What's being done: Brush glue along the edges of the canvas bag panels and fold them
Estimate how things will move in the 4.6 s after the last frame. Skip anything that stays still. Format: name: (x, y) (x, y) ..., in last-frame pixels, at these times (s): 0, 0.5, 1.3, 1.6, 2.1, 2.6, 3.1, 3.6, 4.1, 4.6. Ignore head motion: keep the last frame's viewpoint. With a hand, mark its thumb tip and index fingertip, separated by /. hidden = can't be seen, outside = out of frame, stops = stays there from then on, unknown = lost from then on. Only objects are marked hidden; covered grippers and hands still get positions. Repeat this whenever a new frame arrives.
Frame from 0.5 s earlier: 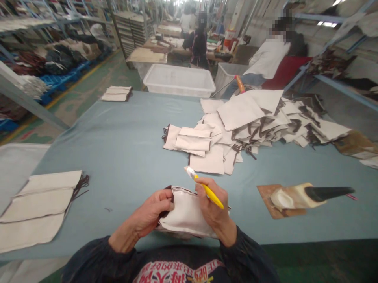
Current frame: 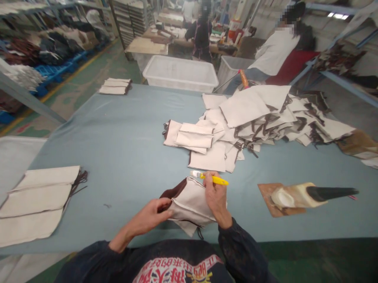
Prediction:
yellow-handled glue brush: (210, 178) (214, 198) (196, 230) (192, 232) (229, 232) (219, 227) (215, 224) (223, 199) (218, 198) (240, 206)
cream canvas bag with brown lining: (189, 204) (182, 203) (176, 197) (176, 198) (177, 191) (180, 195) (182, 196) (193, 214) (195, 224) (195, 230)
left hand: (175, 214)/(177, 216) (174, 210)/(171, 220) (172, 214)/(175, 224) (173, 211)/(175, 222) (170, 208)/(173, 221) (171, 212)/(176, 223) (174, 212)/(178, 223) (186, 210)/(191, 204) (192, 223)/(197, 215) (186, 226)/(192, 218)
right hand: (207, 172)/(203, 179) (217, 189)/(209, 197) (185, 229)/(183, 226) (184, 237)/(183, 235) (225, 230)/(216, 228) (219, 215)/(209, 222) (216, 212)/(208, 225) (222, 188)/(214, 200) (210, 191)/(204, 200) (236, 198)/(225, 204)

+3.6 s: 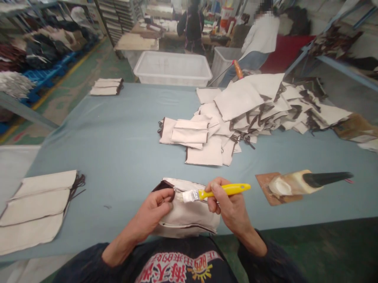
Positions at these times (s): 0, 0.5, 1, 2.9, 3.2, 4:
yellow-handled glue brush: (214, 193) (209, 192) (229, 198) (200, 188) (197, 190) (187, 199)
cream canvas bag with brown lining: (186, 209) (188, 219) (188, 225) (167, 209) stops
left hand: (179, 205)/(185, 199) (184, 218)/(191, 210) (178, 222)/(185, 213) (153, 191)/(156, 190) (148, 205)/(151, 203) (153, 227)/(158, 225)
right hand: (212, 182)/(206, 194) (200, 185)/(196, 195) (225, 190)/(216, 197) (204, 183)/(201, 186) (198, 185)/(197, 188) (188, 192)/(185, 198)

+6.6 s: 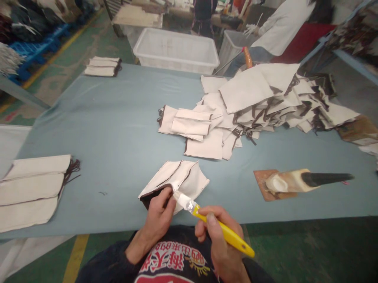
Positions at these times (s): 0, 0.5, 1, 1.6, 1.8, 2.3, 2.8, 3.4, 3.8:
yellow-handled glue brush: (210, 220) (217, 179) (196, 174) (201, 152) (181, 178) (179, 172) (206, 175) (189, 174) (199, 169)
cream canvas bag with brown lining: (175, 186) (187, 210) (182, 209) (184, 219) (185, 222) (185, 222) (182, 214) (176, 210) (179, 201)
left hand: (174, 197)/(174, 202) (179, 188)/(179, 191) (185, 197)/(189, 201) (182, 200)/(188, 199) (186, 203)/(191, 202) (185, 203)/(191, 199) (173, 191)/(179, 188) (173, 188)/(179, 185) (161, 194)/(168, 199)
right hand: (207, 214)/(197, 217) (215, 168)/(208, 181) (185, 163)/(190, 179) (186, 146)/(191, 162) (172, 167)/(185, 181) (169, 164)/(184, 178) (208, 162)/(202, 174) (187, 175)/(181, 172) (197, 166)/(192, 167)

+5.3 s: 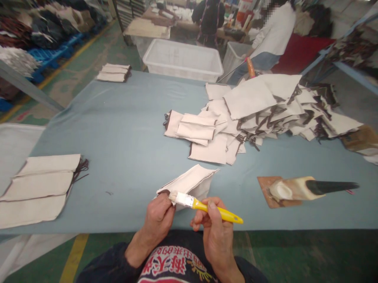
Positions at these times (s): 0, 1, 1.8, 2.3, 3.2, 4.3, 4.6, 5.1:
yellow-handled glue brush: (205, 208) (207, 238) (213, 235) (229, 224) (210, 178) (234, 191) (218, 183) (226, 199)
cream canvas bag with brown lining: (186, 187) (179, 187) (182, 190) (184, 189) (205, 222) (207, 222) (207, 222) (203, 213)
left hand: (171, 201)/(175, 213) (171, 204)/(177, 211) (176, 204)/(176, 220) (179, 204)/(179, 218) (192, 207)/(200, 203) (192, 207)/(198, 202) (197, 211)/(205, 201) (191, 200)/(199, 194)
right hand: (210, 200)/(203, 205) (195, 231)/(189, 237) (206, 228)/(195, 230) (213, 220)/(206, 220) (212, 164)/(205, 175) (235, 185)/(228, 192) (211, 174)/(208, 185) (218, 198)/(212, 202)

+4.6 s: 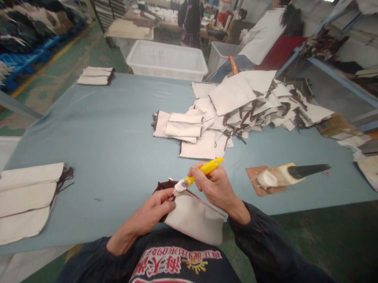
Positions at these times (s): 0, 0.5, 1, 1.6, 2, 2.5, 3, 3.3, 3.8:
yellow-handled glue brush: (198, 175) (205, 189) (201, 190) (206, 175) (199, 173) (205, 172) (190, 176) (191, 169) (208, 164)
cream canvas bag with brown lining: (192, 214) (188, 206) (192, 209) (188, 202) (189, 202) (185, 195) (180, 199) (180, 201) (174, 195)
left hand: (182, 204)/(190, 195) (175, 195)/(184, 189) (177, 192)/(184, 188) (173, 191)/(180, 184) (172, 192)/(180, 187) (169, 188)/(177, 182) (165, 191)/(173, 184) (162, 195)/(171, 187) (153, 186)/(162, 184)
right hand: (190, 167)/(190, 179) (198, 190)/(192, 194) (199, 192)/(193, 195) (200, 180)/(197, 183) (196, 179)/(194, 182) (199, 176)/(196, 178) (190, 169)/(185, 176) (192, 163)/(185, 169) (212, 157)/(205, 161)

